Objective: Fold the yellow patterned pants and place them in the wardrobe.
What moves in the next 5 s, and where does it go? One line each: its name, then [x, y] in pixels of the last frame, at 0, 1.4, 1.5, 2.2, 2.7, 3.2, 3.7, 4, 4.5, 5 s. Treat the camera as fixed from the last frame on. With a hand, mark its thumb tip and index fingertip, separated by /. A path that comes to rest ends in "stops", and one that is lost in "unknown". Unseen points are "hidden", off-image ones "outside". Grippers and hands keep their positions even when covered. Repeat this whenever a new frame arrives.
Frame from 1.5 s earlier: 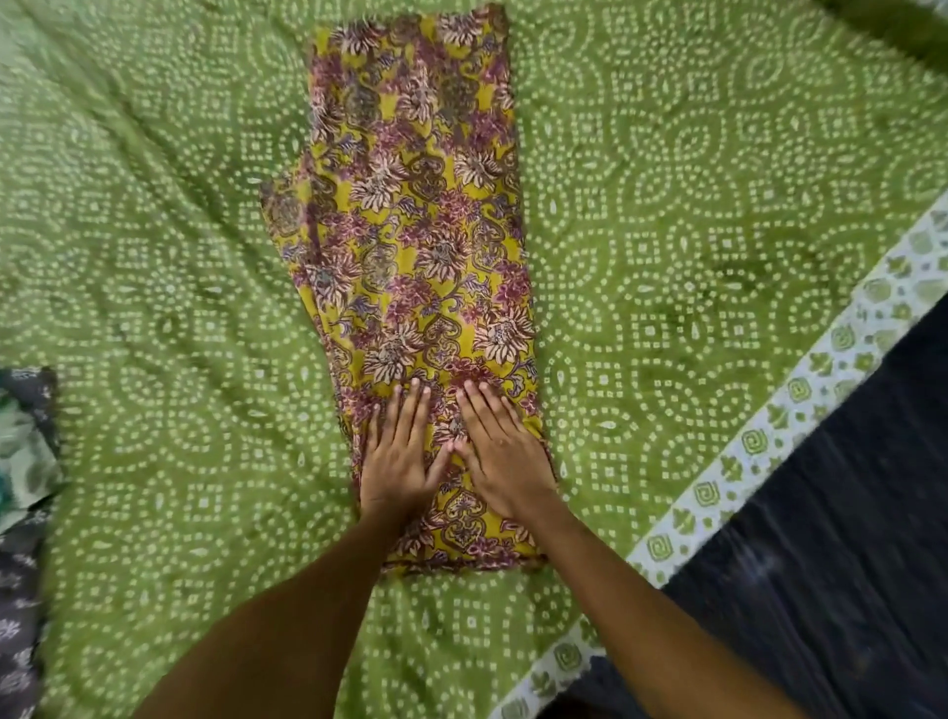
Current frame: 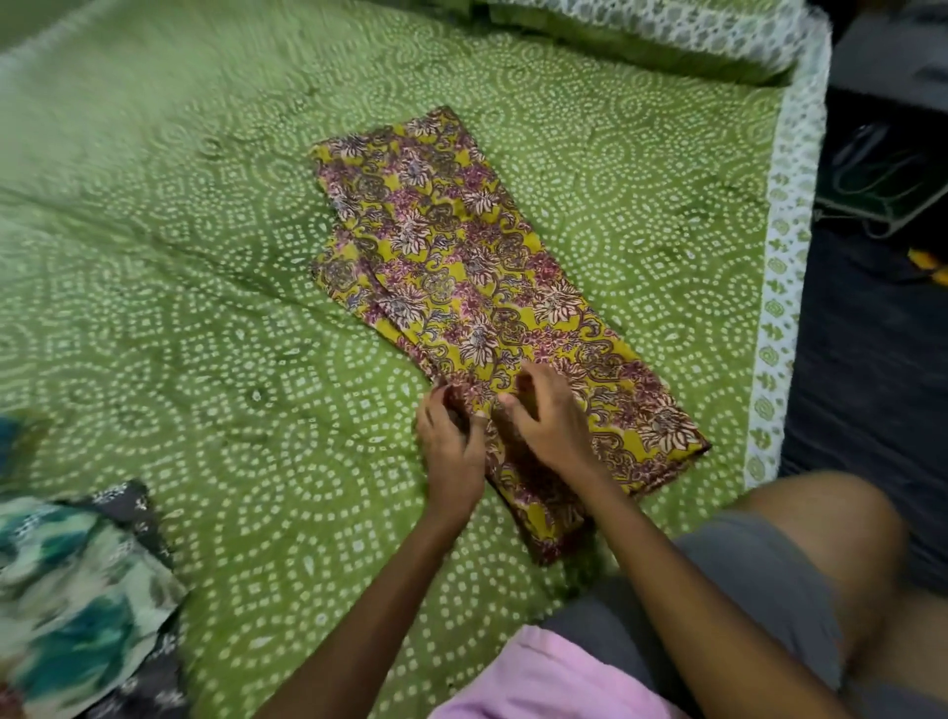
yellow floral patterned garment: [489, 304] [483, 310] [483, 309] [472, 319] [473, 321] [480, 305] [483, 299] stops
left hand: [478, 408]/[452, 386] [413, 345]/[435, 361] [377, 336]/[401, 337] [217, 411]/[210, 411] [221, 454]/[192, 448] [489, 361]/[485, 368] [475, 364]/[467, 364] [279, 408]/[176, 422] [513, 352]/[520, 350] [455, 367]/[437, 374]
right hand: [503, 388]/[528, 356] [475, 379]/[497, 366] [463, 400]/[499, 362] [476, 399]/[505, 361] [486, 389]/[510, 362] [528, 364]/[530, 364] [507, 369]/[506, 367] [528, 368]/[537, 355] [484, 401]/[481, 384] [636, 360]/[629, 360]

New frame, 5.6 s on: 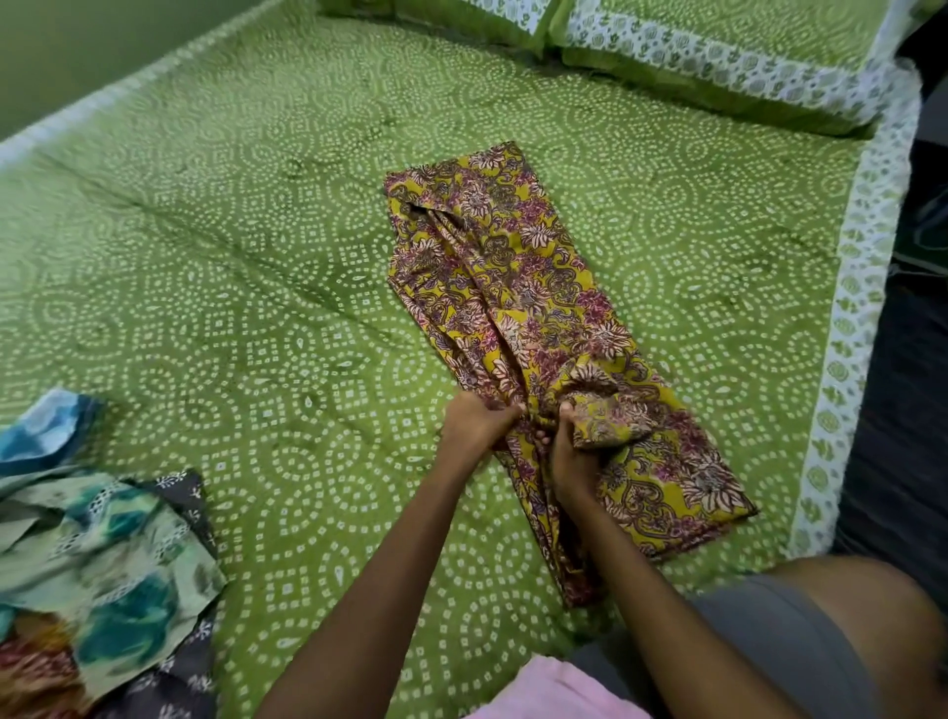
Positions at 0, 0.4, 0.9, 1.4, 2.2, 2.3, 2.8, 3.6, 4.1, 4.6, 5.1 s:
yellow floral patterned garment: [536, 335] [537, 333] [538, 335] [535, 342] [538, 352] [542, 351] [545, 357] [543, 355] [536, 347] stops
left hand: [516, 407]/[498, 420] [525, 349]/[519, 366] [251, 396]/[259, 389] [286, 404]/[269, 422] [272, 502]/[239, 500] [257, 470]/[211, 485] [479, 433]/[469, 415] [331, 406]/[329, 395] [370, 434]/[363, 440] [278, 462]/[235, 462] [256, 484]/[206, 476]
right hand: [564, 384]/[554, 405] [567, 402]/[587, 403] [540, 409]/[567, 409] [481, 440]/[486, 410] [486, 454]/[463, 431] [490, 474]/[459, 441] [616, 447]/[632, 438] [530, 441]/[543, 403] [540, 423]/[540, 398] [487, 441]/[473, 420] [490, 449]/[459, 423]

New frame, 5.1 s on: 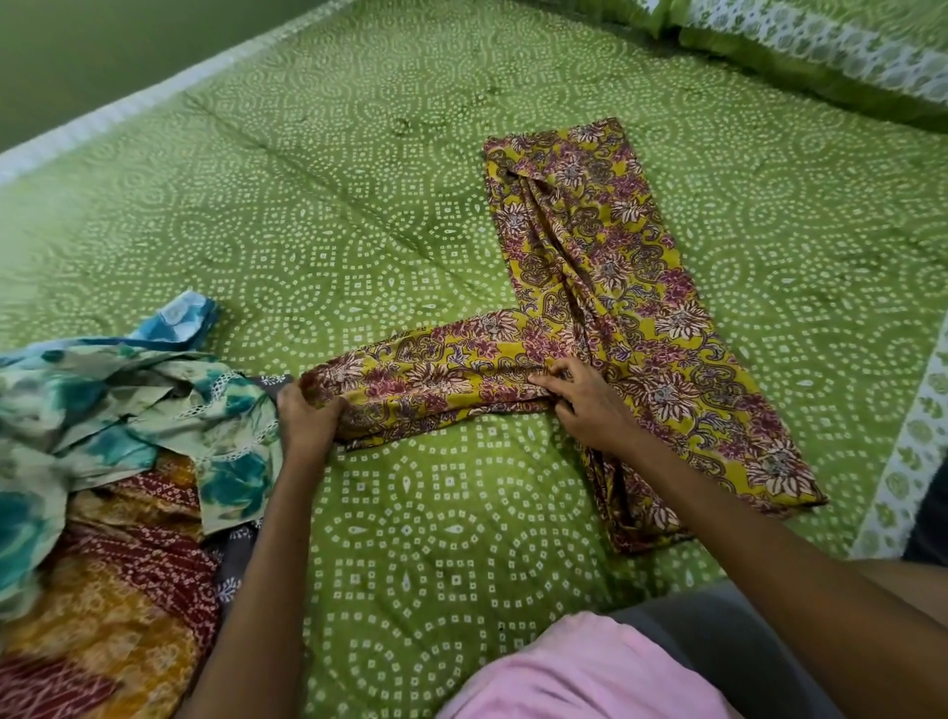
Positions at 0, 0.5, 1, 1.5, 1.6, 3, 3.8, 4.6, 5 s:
yellow floral patterned garment: [615, 314] [614, 311] [615, 312] [614, 311] [613, 312] [635, 335] [625, 331] [598, 329] [601, 310]
left hand: [343, 396]/[302, 383] [533, 397]/[518, 371] [407, 406]/[415, 399] [462, 349]/[467, 331] [513, 367]/[508, 337] [625, 537]/[638, 509] [632, 409]/[621, 388] [554, 229]/[545, 222] [519, 174]/[515, 173]
right hand: [557, 401]/[530, 374] [557, 374]/[552, 371] [558, 400]/[550, 386] [529, 362]/[508, 343] [495, 390]/[494, 352] [761, 515]/[739, 488] [654, 431]/[644, 404] [592, 303]/[603, 310] [593, 289]/[599, 295]

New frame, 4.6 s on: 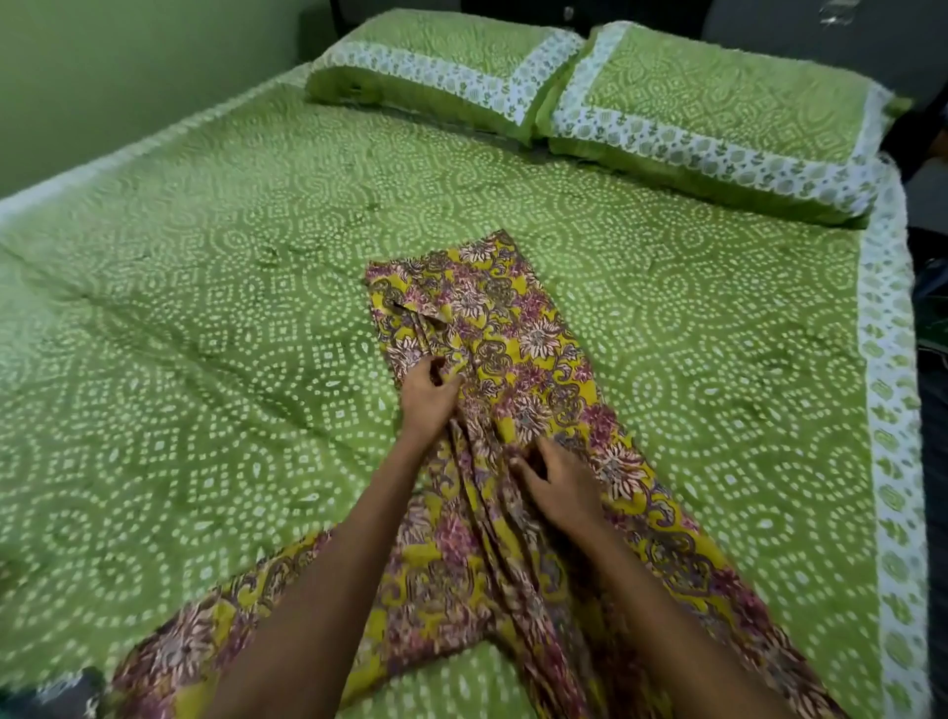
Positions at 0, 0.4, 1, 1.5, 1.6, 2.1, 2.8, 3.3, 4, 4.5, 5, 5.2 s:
yellow floral patterned garment: [526, 482] [525, 458] [501, 413] [485, 401] [480, 407] [485, 405] [485, 411] [515, 428] [518, 429] [490, 426] [495, 448] [488, 443]
left hand: [455, 368]/[444, 358] [408, 304]/[405, 300] [390, 286]/[377, 265] [370, 245]/[388, 251] [378, 244]/[393, 266] [390, 274]/[380, 264] [333, 260]/[358, 279] [340, 272]/[342, 285] [368, 259]/[373, 273] [360, 275]/[366, 274] [367, 272]/[376, 274] [370, 264]/[381, 266]
right hand: [513, 454]/[527, 457] [511, 434]/[519, 443] [435, 279]/[429, 278] [442, 250]/[425, 263] [426, 260]/[413, 272] [524, 225]/[497, 227] [433, 245]/[428, 253] [489, 253]/[484, 243] [493, 232]/[500, 221] [456, 470]/[468, 462] [455, 491]/[456, 477] [461, 488]/[468, 482]

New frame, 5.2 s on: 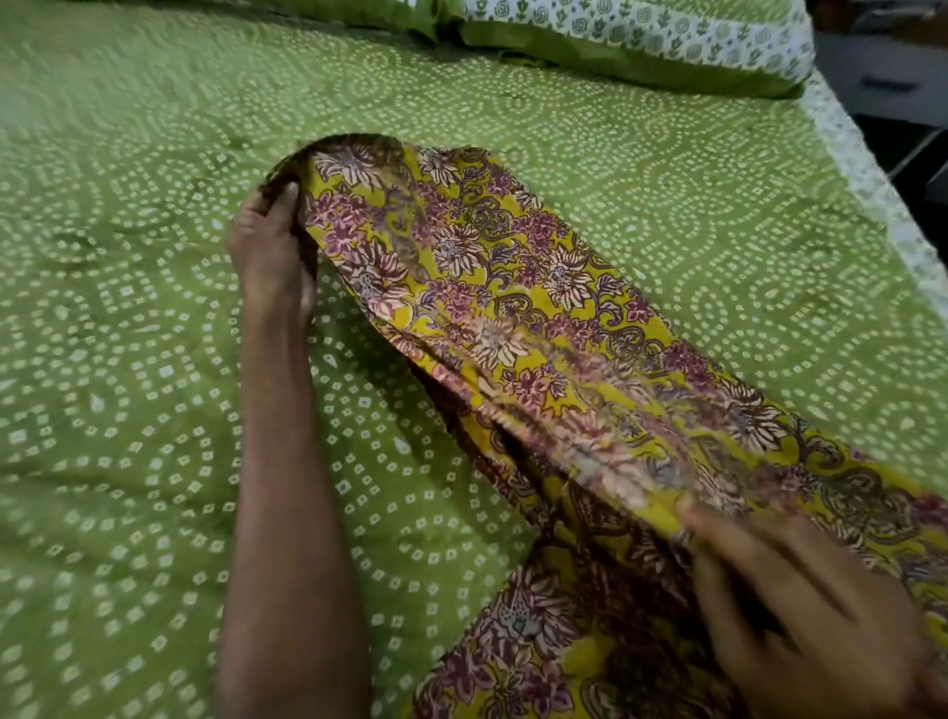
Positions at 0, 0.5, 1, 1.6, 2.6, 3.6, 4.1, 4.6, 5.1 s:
yellow floral patterned garment: [622, 445] [631, 454] [642, 465] [793, 523] [746, 502] [732, 519] outside [698, 479] [704, 471]
left hand: [286, 223]/[308, 222] [281, 251]/[254, 234] [423, 394]/[345, 350] outside [885, 602]/[794, 540] outside outside [645, 520]/[607, 521] [622, 513]/[627, 559]
right hand: [669, 541]/[644, 520] [603, 618]/[563, 557] [655, 674]/[597, 576] outside [848, 644]/[788, 552] [917, 599]/[912, 511] outside/[820, 713] [860, 522]/[823, 518] [868, 606]/[847, 573]

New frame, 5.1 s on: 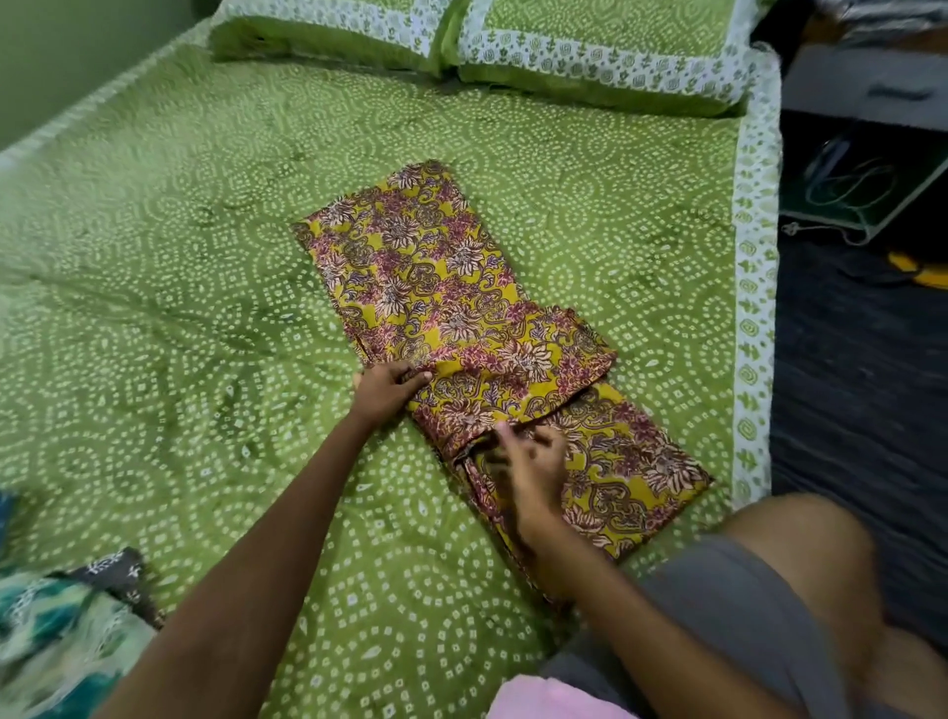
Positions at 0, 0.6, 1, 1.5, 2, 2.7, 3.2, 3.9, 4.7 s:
yellow floral patterned garment: [467, 356] [468, 359] [471, 357] [472, 356] [472, 354] [472, 354] [477, 365] [438, 303] [436, 362]
left hand: [428, 376]/[415, 393] [511, 441]/[461, 380] [500, 406]/[450, 371] [521, 423]/[476, 357] [550, 365]/[551, 331] [578, 453]/[549, 398] [537, 584]/[535, 510] [470, 413]/[435, 418] [401, 447]/[375, 467]
right hand: [501, 418]/[529, 420] [520, 363]/[517, 381] [551, 359]/[579, 356] [564, 377]/[533, 344] [564, 395]/[550, 362] [609, 461]/[595, 412] [678, 459]/[642, 446] [568, 343]/[567, 347] [537, 408]/[543, 428]

